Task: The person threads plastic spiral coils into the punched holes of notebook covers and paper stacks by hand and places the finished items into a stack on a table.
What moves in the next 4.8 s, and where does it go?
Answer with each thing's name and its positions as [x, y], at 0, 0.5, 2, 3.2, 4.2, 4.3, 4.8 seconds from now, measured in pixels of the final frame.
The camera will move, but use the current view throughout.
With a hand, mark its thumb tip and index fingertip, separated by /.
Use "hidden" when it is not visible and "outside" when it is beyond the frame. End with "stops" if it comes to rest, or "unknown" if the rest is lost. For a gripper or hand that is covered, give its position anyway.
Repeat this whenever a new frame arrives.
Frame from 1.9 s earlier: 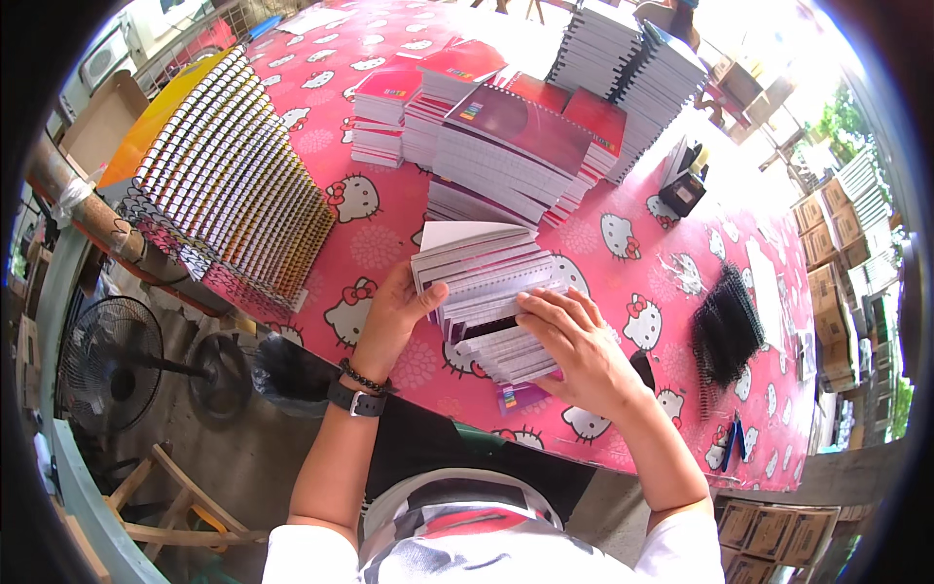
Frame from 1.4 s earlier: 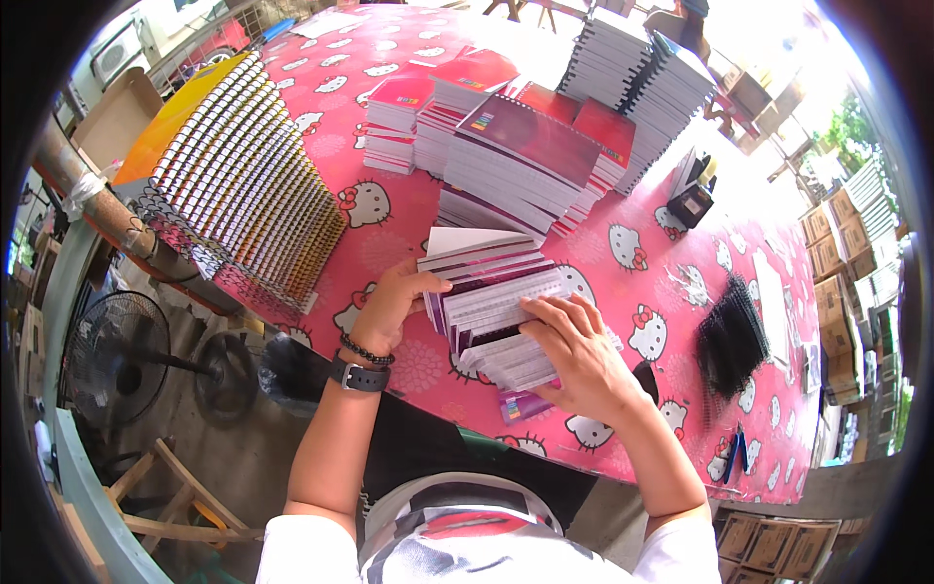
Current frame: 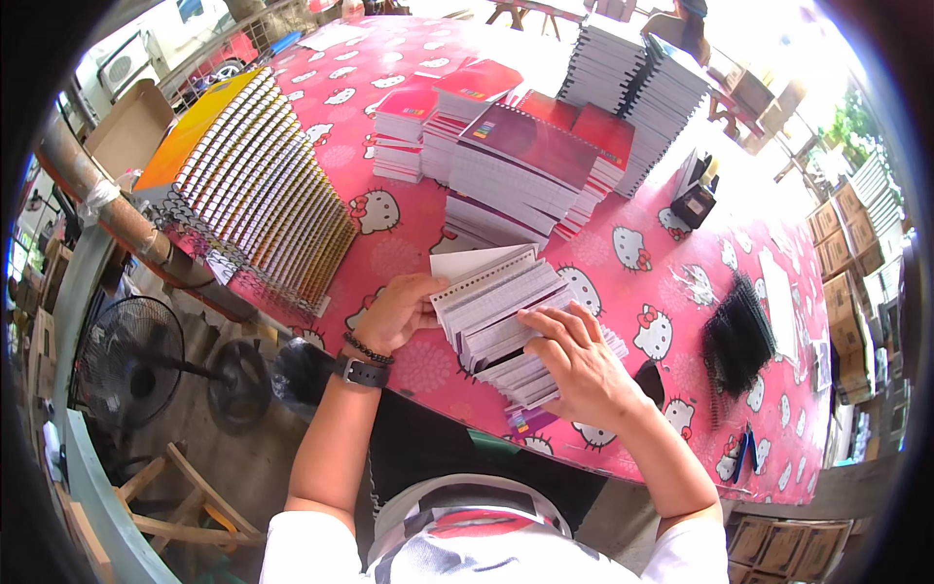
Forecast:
thick stack of punched purple notebooks: [514, 333] [514, 341] [520, 337] [612, 327] [688, 229] stops
purple notebook with loose cover: [479, 264] [482, 268] [448, 288] [448, 288] [448, 288] [448, 288] [464, 287]
left hand: [440, 278]/[456, 284] [450, 288]/[462, 288] [510, 440]/[448, 312] [573, 396]/[540, 275] [661, 252]/[663, 187] [664, 266]/[673, 204] [449, 284]/[447, 255]
right hand: [548, 402]/[531, 349] [551, 400]/[533, 349] [540, 401]/[536, 322] [611, 378]/[631, 284] [666, 264]/[712, 227] [665, 270]/[705, 227] [653, 258]/[678, 205]

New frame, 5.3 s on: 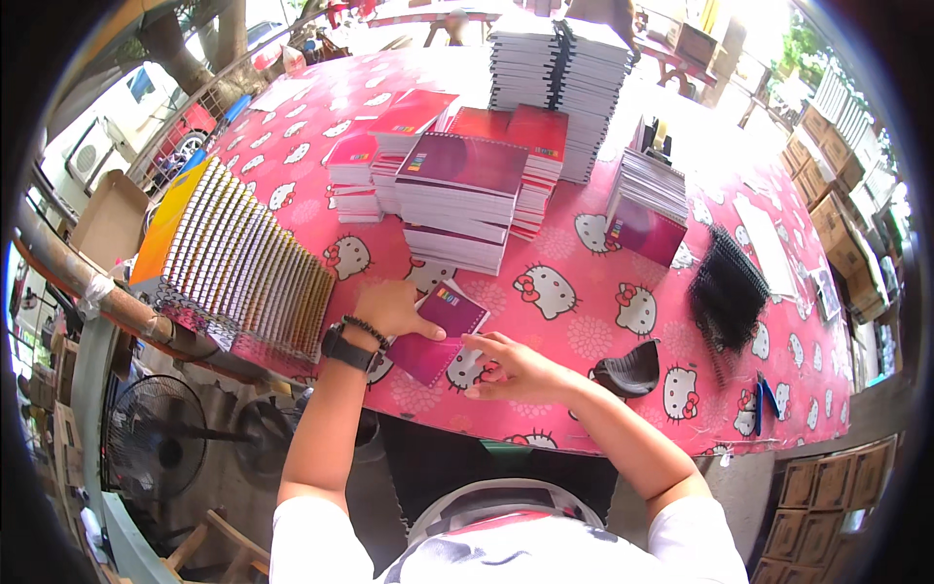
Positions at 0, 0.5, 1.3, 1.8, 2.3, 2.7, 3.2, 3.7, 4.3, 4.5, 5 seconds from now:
purple notebook with loose cover: [435, 333] [632, 232] [647, 234] [655, 232] [655, 232] [655, 232] hidden hidden hidden hidden hidden
stack of punched purple notebooks: [460, 174] [460, 174] [460, 174] [460, 174] [477, 180] [544, 227] [639, 243] [641, 256] [651, 240] stops
curved black rubber pad: [629, 371] [629, 371] [629, 371] [629, 371] [629, 371] [629, 371] [629, 371] [629, 371] [774, 378] [774, 373] [770, 384]
left hand: [443, 338]/[420, 307] [573, 325]/[554, 282] [546, 327]/[546, 306] [498, 287]/[485, 261] [415, 190]/[416, 196] [497, 254]/[457, 200] [617, 268]/[586, 199] [622, 274]/[594, 213] [497, 241]/[489, 205] [374, 210]/[372, 199] [396, 220]/[415, 221]
right hand: [471, 391]/[466, 342] [623, 252]/[627, 235] [624, 243]/[633, 198] [598, 241]/[589, 204] [525, 169]/[509, 192] [587, 255]/[574, 229] [653, 276]/[676, 248] [646, 306]/[679, 269] [762, 376]/[785, 366] [767, 359]/[783, 349] [549, 230]/[530, 233]

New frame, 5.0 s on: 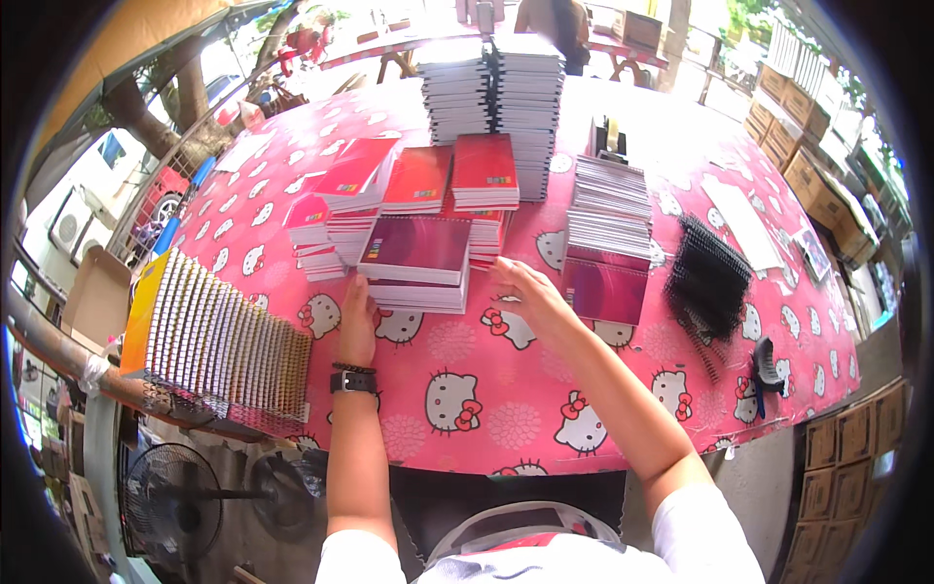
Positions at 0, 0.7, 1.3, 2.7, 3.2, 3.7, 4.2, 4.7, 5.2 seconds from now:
stack of punched purple notebooks: [416, 250] [559, 306] [606, 303] [613, 294] stops
stack of punched purple notebooks: [416, 298] [416, 298] [416, 298] [426, 278] [417, 278] [421, 283] [433, 328] [581, 353] [581, 350]
left hand: [356, 274]/[377, 271] [393, 281]/[391, 273] [379, 275]/[374, 267] [384, 251]/[396, 273] [375, 238]/[382, 262] [384, 255]/[382, 258] [407, 359]/[374, 299] [548, 395]/[516, 312] [516, 403]/[483, 342]
right hand: [505, 261]/[491, 264] [593, 333]/[600, 289] [605, 331]/[657, 273] [454, 295]/[477, 269] [442, 298]/[456, 270] [432, 302]/[455, 277] [446, 354]/[467, 295] [597, 399]/[657, 341] [597, 387]/[613, 356]

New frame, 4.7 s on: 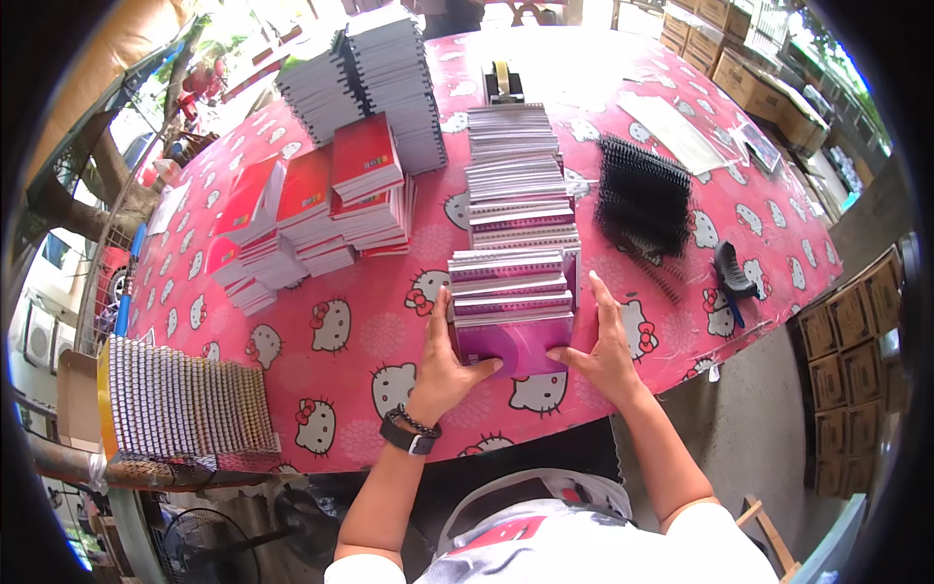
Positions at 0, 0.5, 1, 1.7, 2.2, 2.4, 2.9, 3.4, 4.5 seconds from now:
purple punched notebook: [514, 347] [512, 347] [525, 381] [486, 408] [440, 405] [447, 413] [459, 401] [457, 403] [457, 410]
green plastic stool: hidden hidden [508, 462] [508, 462] [493, 464] [481, 464] hidden hidden hidden
left hand: [496, 361]/[439, 286] [461, 379]/[411, 327] [479, 397]/[435, 349] [473, 430]/[488, 403] [443, 417]/[460, 391] [451, 422]/[472, 405] [464, 419]/[483, 398] [462, 416]/[478, 401] [496, 413]/[490, 397]
right hand: [547, 353]/[596, 275] [543, 340]/[547, 304] [555, 381]/[572, 364] [493, 403]/[496, 402] [514, 506]/[486, 481] [455, 406]/[453, 391] [473, 421]/[467, 407] [568, 470]/[553, 461] [591, 316]/[569, 293]

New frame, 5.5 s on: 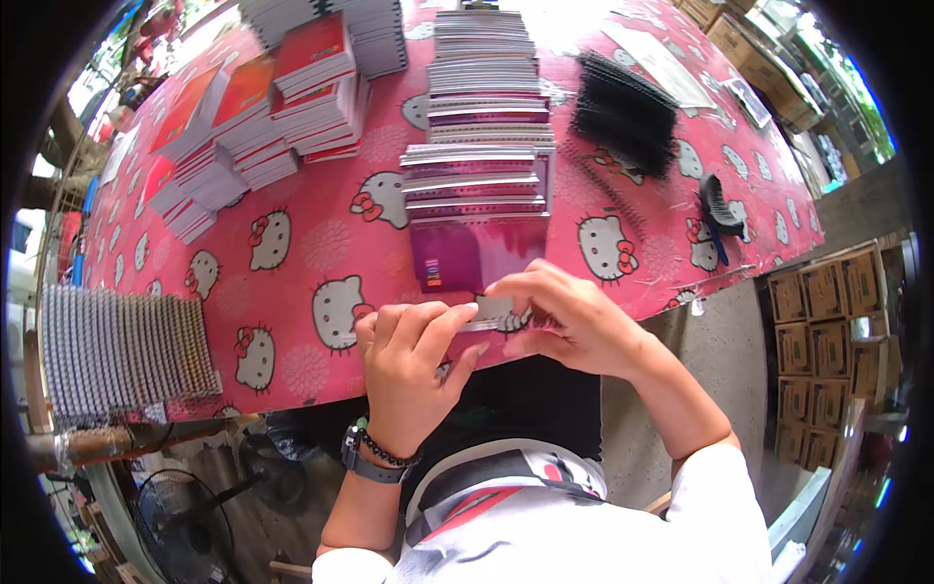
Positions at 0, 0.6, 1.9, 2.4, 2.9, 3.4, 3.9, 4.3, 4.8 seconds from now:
curved black rubber pad: [718, 206] [710, 198] [489, 346] [510, 331] [513, 335] [474, 338] [436, 331] [625, 241] [629, 245]
purple punched notebook: [438, 327] [424, 333] [420, 354] [412, 354] [433, 352] [432, 350] [438, 362] [445, 339] [439, 377]
black plastic spiral coil: [514, 320] [553, 352] hidden [494, 375] [494, 374] [457, 366] [454, 368] [461, 329] [460, 349]
left hand: [476, 344]/[466, 317] [489, 356]/[471, 335] [441, 367]/[432, 349] [461, 358]/[406, 293] [465, 359]/[410, 323] [467, 355]/[416, 323] [466, 358]/[414, 324] [415, 327]/[410, 315] [426, 346]/[418, 337]
right hand: [516, 335]/[495, 291] [723, 200]/[736, 199] [498, 390]/[479, 340] [519, 356]/[490, 319] [544, 373]/[484, 329] [506, 347]/[460, 333] [451, 375]/[436, 313] [616, 259]/[639, 224] [433, 354]/[435, 320]

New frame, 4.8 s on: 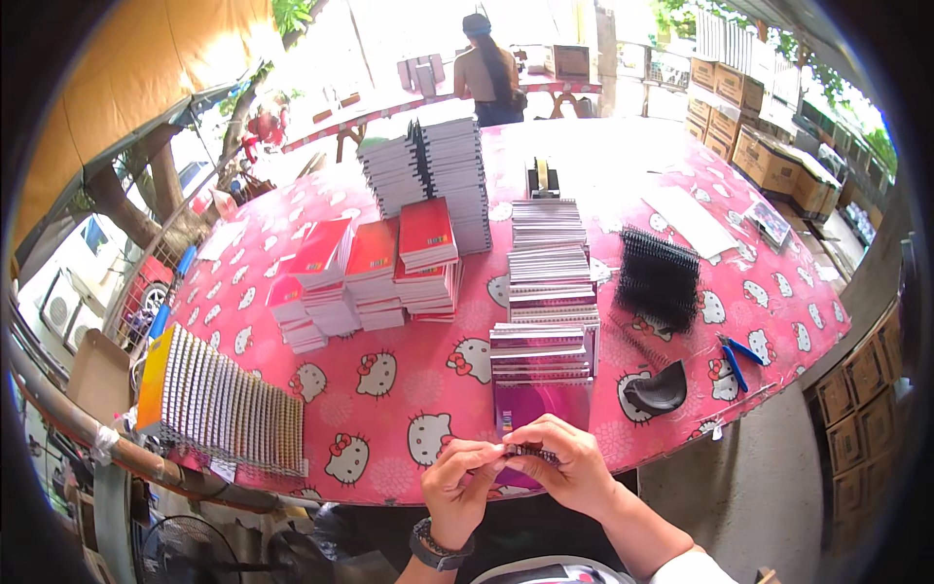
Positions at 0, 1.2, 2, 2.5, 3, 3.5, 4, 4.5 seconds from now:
purple punched notebook: [514, 467] [348, 432] [332, 437] stops
purple punched notebook: [541, 404] [541, 404] [530, 409] [520, 392] [512, 435] [512, 444] stops
black plastic spiral coil: [528, 453] [367, 424] [351, 439] stops
black plastic spiral coil: hidden hidden hidden hidden hidden [633, 336] [581, 428] [583, 446]
left hand: [502, 459]/[498, 451] [387, 444]/[349, 414] [482, 422]/[471, 386] [491, 401]/[470, 371] [500, 445]/[504, 423] [512, 458]/[529, 441] [522, 451]/[528, 435] [523, 453]/[529, 440]
right hand: [507, 462]/[512, 438] [499, 483]/[489, 467] [544, 390]/[541, 371] [530, 384]/[534, 374] [524, 444]/[523, 430] [629, 321]/[630, 313] [580, 436]/[562, 422] [566, 452]/[558, 438]

